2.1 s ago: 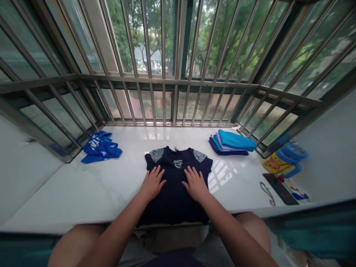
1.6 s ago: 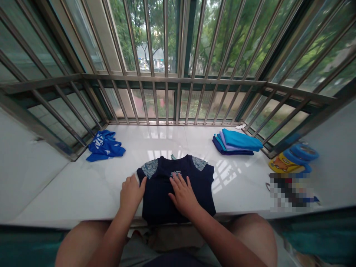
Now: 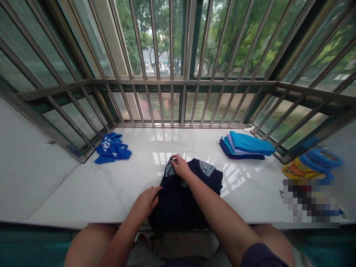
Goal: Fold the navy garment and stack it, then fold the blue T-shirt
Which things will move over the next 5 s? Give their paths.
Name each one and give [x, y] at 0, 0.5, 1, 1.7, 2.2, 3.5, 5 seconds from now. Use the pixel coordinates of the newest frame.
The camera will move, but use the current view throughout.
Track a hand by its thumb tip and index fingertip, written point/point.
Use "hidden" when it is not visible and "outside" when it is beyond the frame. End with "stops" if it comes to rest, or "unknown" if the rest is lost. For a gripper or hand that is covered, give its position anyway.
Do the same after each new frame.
navy T-shirt: [185, 194] [184, 195] [185, 195] [181, 195] [180, 194] [183, 204] [181, 203]
left hand: [156, 196]/[163, 189] [164, 182]/[169, 176] [174, 176]/[174, 167] [174, 176]/[174, 167] [163, 164]/[162, 161] [170, 197]/[170, 183] [143, 226]/[157, 220]
right hand: [172, 162]/[171, 158] [182, 165]/[181, 165] [209, 170]/[212, 171] [192, 195]/[191, 180] [200, 168]/[197, 163] [199, 199]/[196, 184] [213, 227]/[206, 213]

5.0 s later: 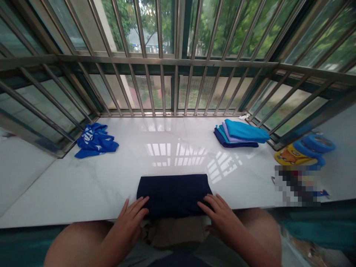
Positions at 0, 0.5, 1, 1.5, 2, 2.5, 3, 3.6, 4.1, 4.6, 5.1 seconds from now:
navy T-shirt: [174, 195] [176, 191] [176, 184] [176, 190] [175, 182] [177, 177] [182, 196] [179, 181] [197, 180] stops
left hand: [133, 222]/[148, 215] [164, 187]/[166, 174] [160, 178]/[162, 166] [147, 194]/[152, 180] [147, 199]/[151, 183] [147, 199]/[152, 185] [139, 218]/[148, 214] [150, 179]/[144, 174] [147, 179]/[146, 181] [161, 183]/[159, 188] [162, 183]/[159, 189]
right hand: [207, 217]/[199, 205] [188, 190]/[185, 175] [188, 180]/[186, 166] [197, 196]/[192, 179] [194, 184]/[190, 171] [197, 191]/[194, 175] [227, 218]/[216, 214] [209, 181]/[214, 181] [231, 180]/[234, 178] [231, 173]/[231, 176] [226, 168]/[230, 170]

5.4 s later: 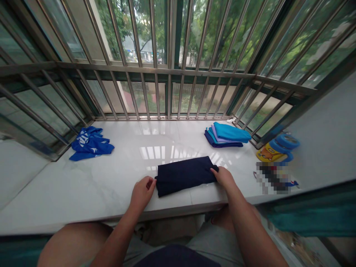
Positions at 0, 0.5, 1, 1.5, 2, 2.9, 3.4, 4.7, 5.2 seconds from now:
navy T-shirt: [186, 176] [197, 176] [183, 175] [179, 176] [177, 175] [181, 176] [179, 180] stops
left hand: [156, 180]/[153, 186] [155, 180]/[153, 186] [155, 180]/[153, 186] [161, 185]/[163, 182] [157, 186]/[162, 186] [162, 182]/[160, 186] [162, 183]/[161, 187] [161, 185]/[163, 187] [156, 182]/[159, 179]
right hand: [211, 169]/[216, 171] [221, 163]/[227, 162] [167, 183]/[165, 182] [184, 176]/[181, 172] [167, 192]/[165, 186] [168, 180]/[170, 174] [185, 173]/[182, 173] [181, 169]/[178, 165] [179, 176]/[175, 172]

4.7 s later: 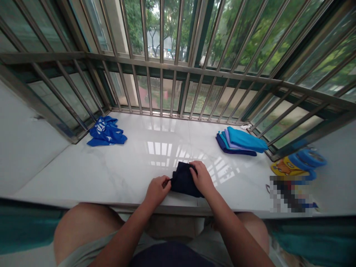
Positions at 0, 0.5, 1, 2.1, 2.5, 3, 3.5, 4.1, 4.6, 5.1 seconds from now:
navy T-shirt: [187, 180] [189, 178] [205, 180] [190, 178] [189, 178] [184, 177] [190, 175] [182, 178] [209, 168] [231, 147]
left hand: [169, 182]/[170, 184] [165, 178]/[168, 176] [182, 195]/[186, 184] [158, 175]/[154, 178] [158, 176]/[156, 180] [156, 172]/[154, 172] [168, 170]/[169, 174] [155, 169]/[158, 173] [159, 172]/[160, 178] [160, 172]/[160, 179]
right hand: [191, 169]/[188, 165] [188, 176]/[184, 172] [243, 179]/[244, 177] [220, 177]/[219, 179] [217, 173]/[215, 179] [211, 175]/[213, 179] [206, 160]/[210, 160] [156, 208]/[164, 189] [215, 162]/[215, 160] unknown

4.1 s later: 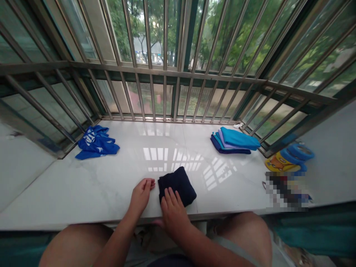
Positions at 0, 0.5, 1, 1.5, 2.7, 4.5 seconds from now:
navy T-shirt: [178, 186] [205, 173] [224, 149] [236, 134] [240, 136] [240, 136]
blue marathon T-shirt: [96, 143] [96, 143] [96, 143] [96, 143] [168, 195] [133, 172]
left hand: [150, 178]/[154, 182] [155, 180]/[157, 187] stops
right hand: [154, 220]/[161, 198] [211, 165]/[211, 162] unknown

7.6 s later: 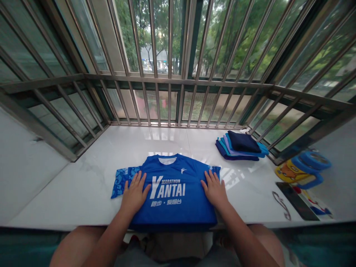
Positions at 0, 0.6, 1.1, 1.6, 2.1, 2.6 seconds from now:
left hand: [147, 186]/[145, 175] [121, 179]/[116, 182] [140, 204]/[144, 188] [129, 201]/[135, 191] [125, 198]/[132, 194] [127, 193]/[129, 193]
right hand: [202, 182]/[205, 172] [174, 188]/[173, 174] [165, 190]/[162, 171] [157, 173]/[158, 168] [142, 160]/[143, 157] [166, 174]/[163, 168]

